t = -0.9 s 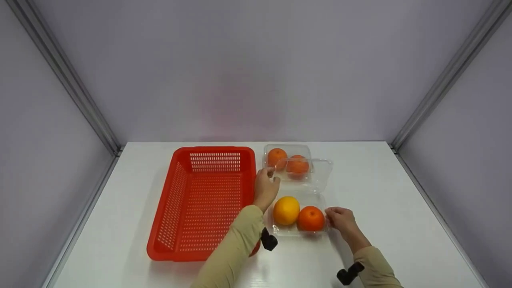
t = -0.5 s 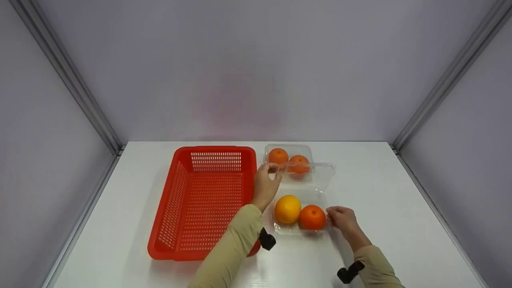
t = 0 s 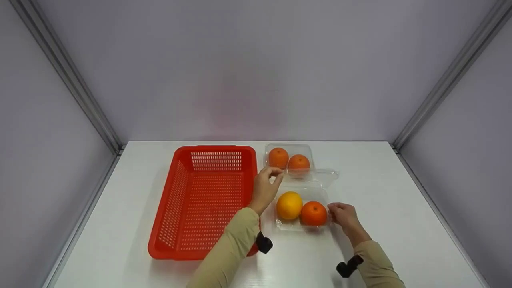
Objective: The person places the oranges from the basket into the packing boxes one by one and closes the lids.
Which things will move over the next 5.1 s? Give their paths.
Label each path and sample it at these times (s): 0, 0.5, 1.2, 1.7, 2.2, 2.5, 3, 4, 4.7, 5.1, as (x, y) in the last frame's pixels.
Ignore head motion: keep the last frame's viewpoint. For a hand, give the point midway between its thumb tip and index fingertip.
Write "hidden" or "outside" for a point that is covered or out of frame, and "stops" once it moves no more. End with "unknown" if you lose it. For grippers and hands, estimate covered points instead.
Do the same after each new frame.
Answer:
left hand: (284, 172) (285, 179) (285, 189) (287, 196) (288, 203) (288, 208) (286, 217) (287, 218) (285, 203) (287, 209)
right hand: (328, 204) (328, 201) (329, 205) (332, 206) (333, 206) (334, 207) (335, 210) (333, 214) (333, 209) (333, 210)

